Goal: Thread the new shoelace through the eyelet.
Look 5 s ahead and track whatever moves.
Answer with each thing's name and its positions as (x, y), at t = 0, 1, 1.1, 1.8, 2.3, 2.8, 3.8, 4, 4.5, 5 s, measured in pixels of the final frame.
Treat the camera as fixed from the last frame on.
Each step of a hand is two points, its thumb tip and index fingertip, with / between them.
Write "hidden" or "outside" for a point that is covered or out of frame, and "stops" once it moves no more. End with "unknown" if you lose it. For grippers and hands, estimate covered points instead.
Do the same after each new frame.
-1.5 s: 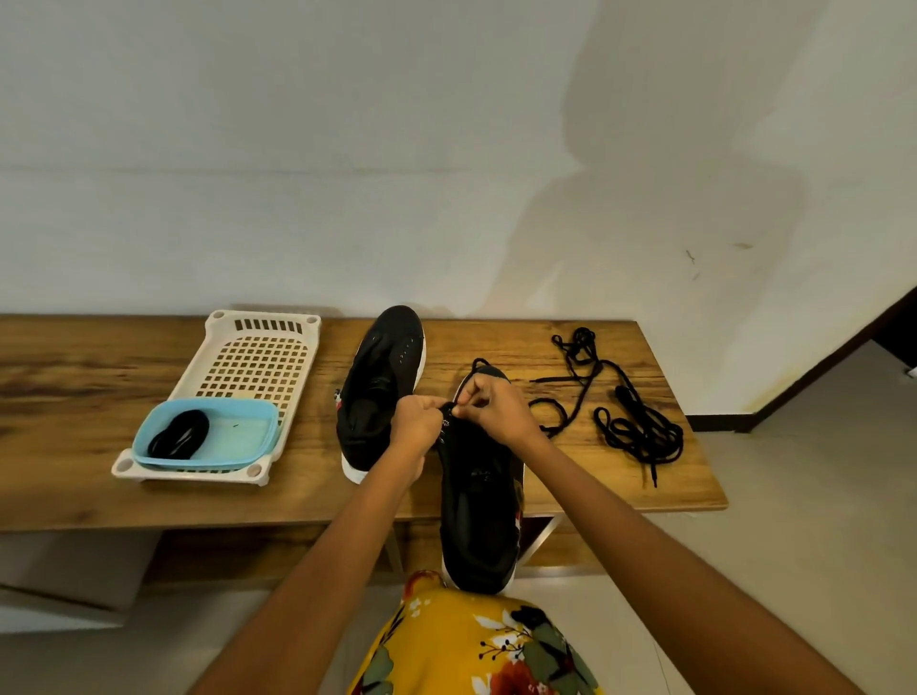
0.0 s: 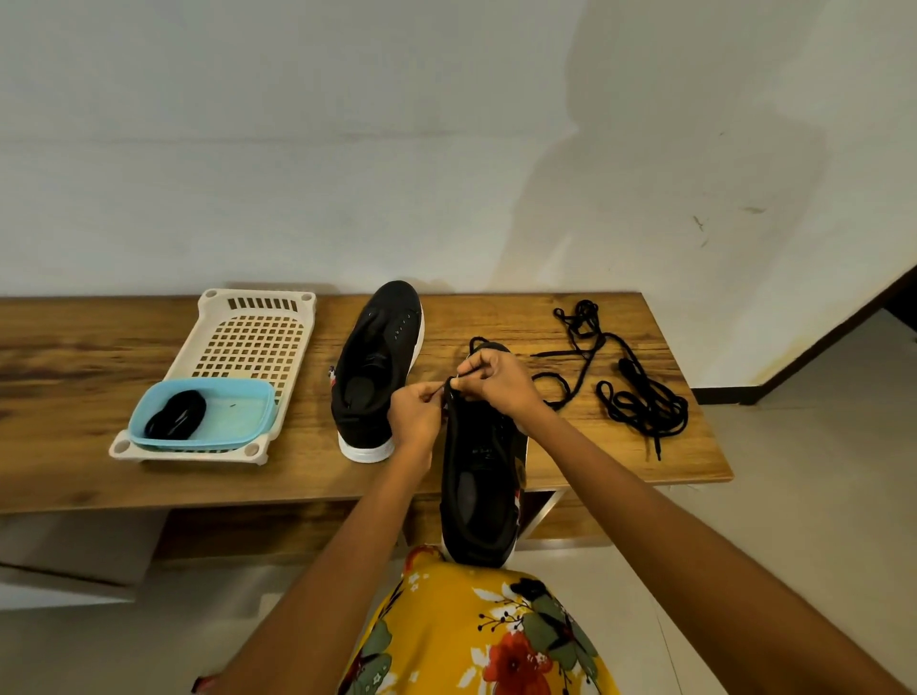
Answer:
black shoelace: (547, 387) (448, 279) (458, 260) (454, 326) (523, 388) (444, 347) (566, 310) (616, 203) (629, 271) (561, 408)
left hand: (444, 390)/(450, 386) (461, 373)/(464, 379) (457, 370)/(458, 379) (418, 299)/(428, 310) (444, 398)/(432, 402) (465, 219)/(482, 259) (538, 146)/(548, 193) outside/(579, 58) (498, 110)/(512, 155) (435, 383)/(440, 382)
right hand: (451, 383)/(458, 374) (460, 144)/(459, 147) (486, 96)/(486, 102) (506, 312)/(505, 311) (512, 389)/(516, 400) (519, 421)/(512, 405) (584, 195)/(586, 245) outside/(654, 26) (724, 68)/(670, 49) (593, 355)/(562, 348)

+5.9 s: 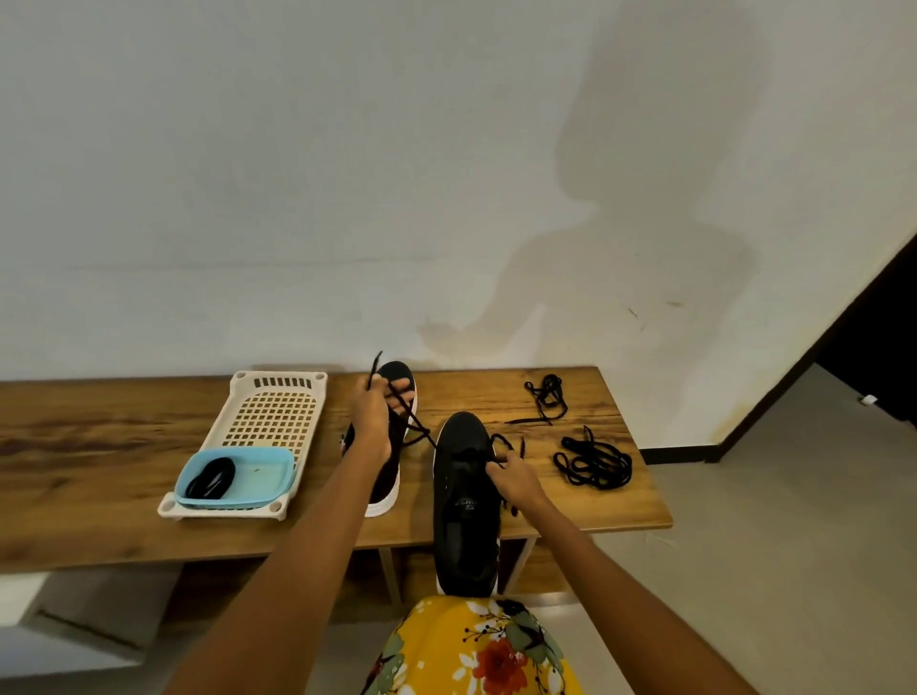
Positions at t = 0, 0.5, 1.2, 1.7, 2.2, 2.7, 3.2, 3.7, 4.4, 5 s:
black shoelace: (415, 427) (523, 469) (509, 456) (505, 454) (497, 454) (509, 407) (529, 352) (530, 479) (525, 470) (521, 475)
left hand: (378, 379)/(392, 378) (424, 418)/(427, 418) (473, 455)/(475, 456) (480, 457)/(481, 460) (471, 454)/(487, 450) (512, 365)/(507, 368) (501, 414)/(509, 414) (479, 495)/(454, 459) (435, 483)/(434, 474) (421, 458)/(432, 463)
right hand: (488, 463)/(490, 458) (535, 457)/(525, 446) (499, 477)/(484, 465) (494, 476)/(479, 470) (501, 436)/(494, 450) (528, 398)/(521, 394) (550, 296)/(533, 301) (522, 430)/(521, 449) (449, 464)/(444, 458) (445, 466)/(446, 468)

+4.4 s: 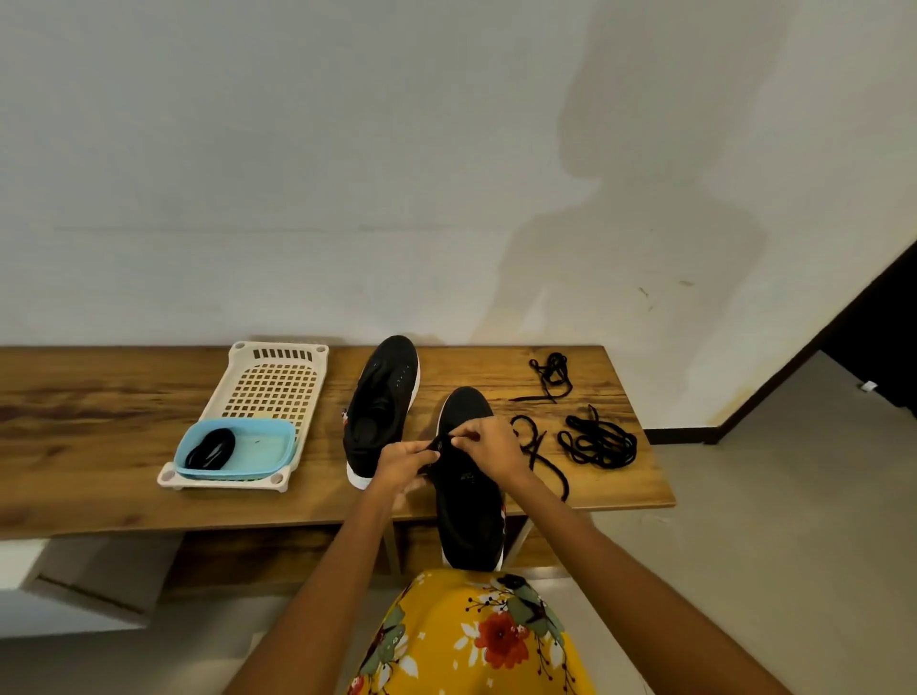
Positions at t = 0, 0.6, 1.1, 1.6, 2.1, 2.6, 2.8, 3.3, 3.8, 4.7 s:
black shoelace: (530, 447) (526, 451) (525, 441) (526, 457) (434, 340) (421, 435) (420, 455) (499, 452) (510, 448) (514, 439)
left hand: (438, 458)/(437, 449) (424, 433)/(435, 438) (436, 439)/(441, 438) (436, 382)/(448, 373) (427, 328)/(438, 330) (436, 365)/(450, 354) (434, 393)/(441, 390) (477, 452)/(477, 447) (482, 448)/(484, 449) (489, 447)/(487, 449)
right hand: (453, 439)/(448, 433) (449, 441)/(449, 443) (456, 437)/(452, 433) (439, 343)/(437, 355) (486, 270)/(481, 279) (441, 365)/(441, 373) (436, 411)/(431, 424) (495, 471)/(494, 454) (503, 473)/(493, 456) (504, 452)/(497, 472)

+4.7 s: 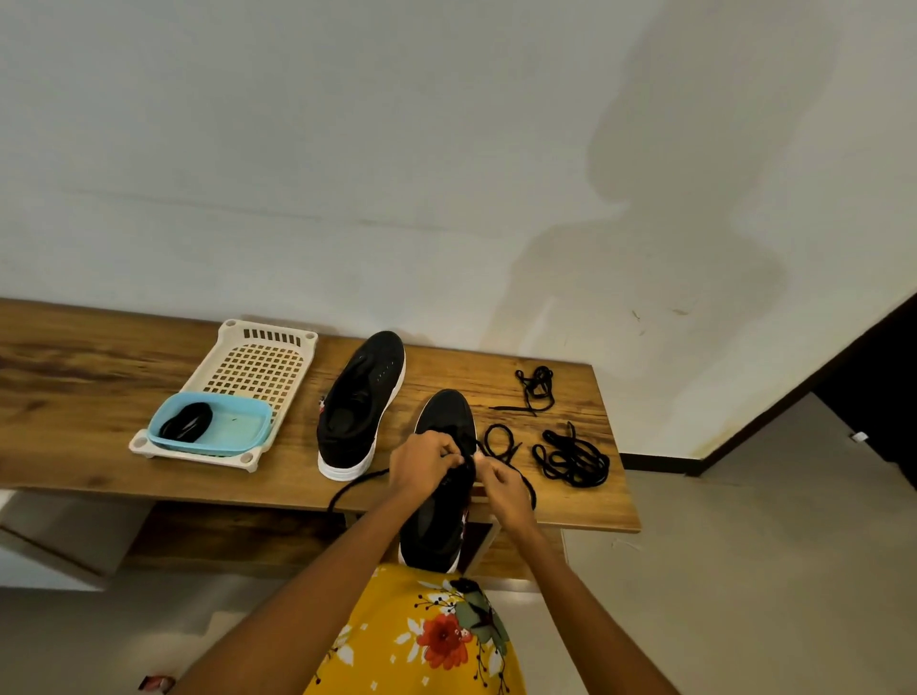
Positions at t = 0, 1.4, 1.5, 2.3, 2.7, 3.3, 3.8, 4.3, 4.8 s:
black shoelace: (486, 447) (495, 413) (496, 408) (485, 452) (486, 437) (499, 464) (496, 458) (490, 437) (418, 373)
black sneaker with white sole: (441, 484) (438, 506) (438, 506) (435, 485) (431, 485) (426, 485) (422, 482) (423, 481) (431, 491)
left hand: (460, 452)/(458, 454) (498, 340)/(517, 329) (477, 353)/(503, 328) (436, 468)/(429, 450) (414, 465)/(411, 457) (413, 466)/(413, 455) (411, 452)/(418, 459) (410, 435)/(412, 442) (424, 439)/(431, 438)
right hand: (473, 458)/(465, 477) (514, 358)/(498, 361) (529, 337)/(510, 332) (494, 459)/(494, 444) (453, 456)/(449, 442) (426, 455)/(422, 453) (428, 452)/(420, 448) (419, 448)/(419, 433) (425, 281)/(418, 287)

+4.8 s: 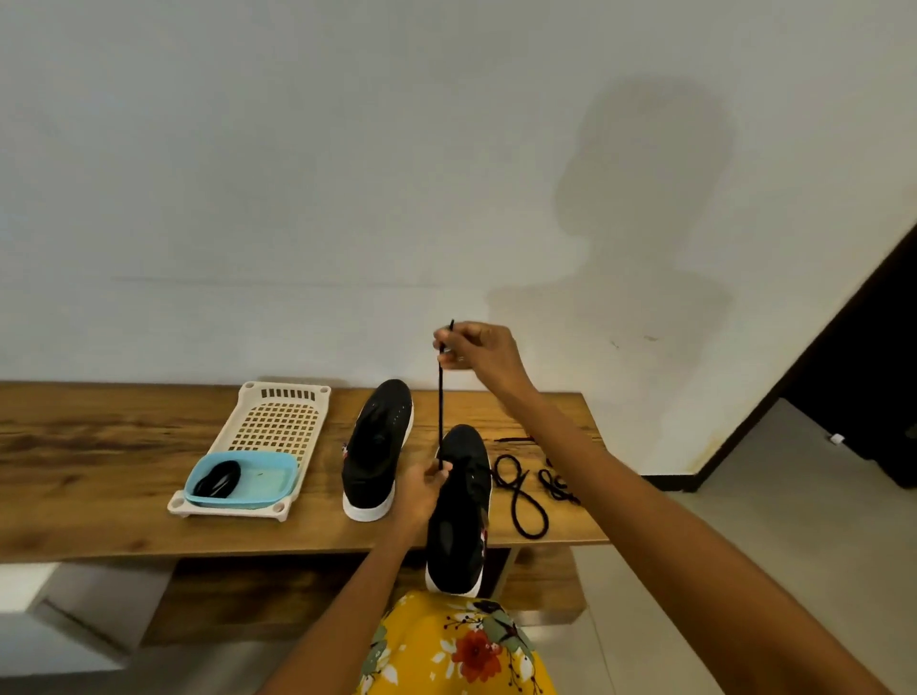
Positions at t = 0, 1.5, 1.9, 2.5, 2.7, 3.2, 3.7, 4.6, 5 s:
black shoelace: (441, 408) (515, 487) (511, 491) (511, 459) (513, 464) (513, 469) (509, 469) (443, 375) (413, 369)
left hand: (444, 471)/(449, 470) (437, 466)/(442, 458) (446, 470)/(439, 467) (452, 464)/(449, 469) (441, 474)/(445, 469) (440, 476)/(443, 470) (442, 466)/(446, 469) (435, 411)/(436, 407) (382, 332)/(394, 321)
right hand: (442, 332)/(435, 338) (527, 466)/(528, 474) (509, 477)/(520, 487) (464, 447)/(459, 445) (457, 465)/(452, 463) (453, 465)/(449, 470) (460, 470)/(455, 480) (468, 285)/(457, 291) (473, 350)/(464, 351)

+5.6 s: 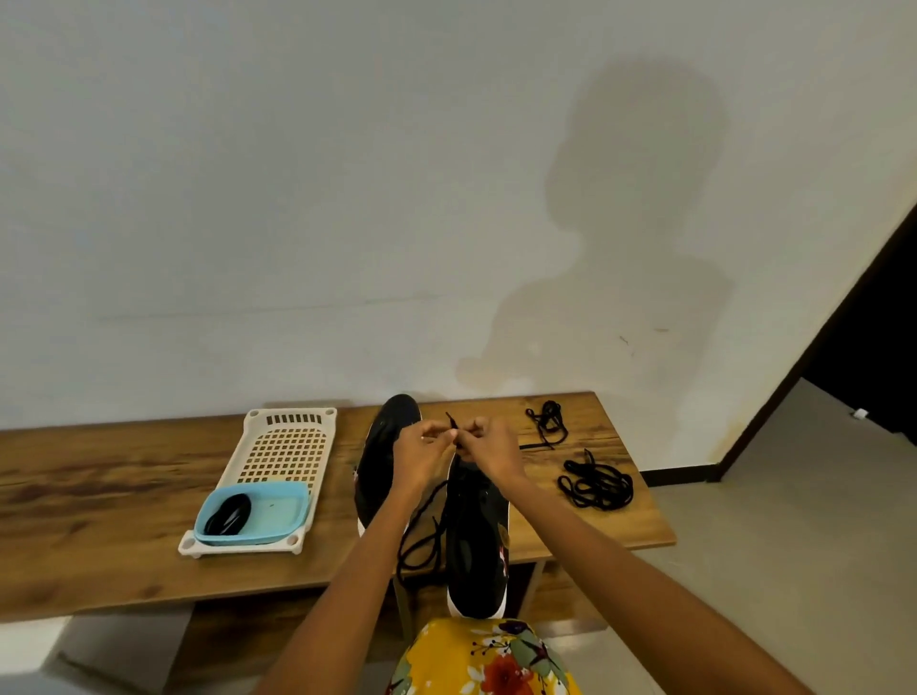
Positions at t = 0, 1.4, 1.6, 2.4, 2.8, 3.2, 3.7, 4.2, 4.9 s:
black shoelace: (427, 516) (477, 496) (483, 496) (484, 499) (485, 493) (504, 447) (514, 410) (529, 444) (503, 475)
left hand: (452, 430)/(453, 427) (471, 479)/(471, 478) (474, 491)/(478, 491) (476, 493)/(477, 493) (477, 495)/(481, 479) (487, 485)/(494, 484) (531, 373)/(528, 378) (472, 474)/(474, 474) (479, 491)/(465, 510)
right hand: (455, 431)/(454, 435) (481, 512)/(485, 489) (501, 505)/(495, 490) (498, 513)/(482, 493) (492, 493)/(487, 499) (534, 405)/(521, 408) (516, 439)/(505, 434) (535, 424)/(533, 440) (508, 490)/(511, 496)

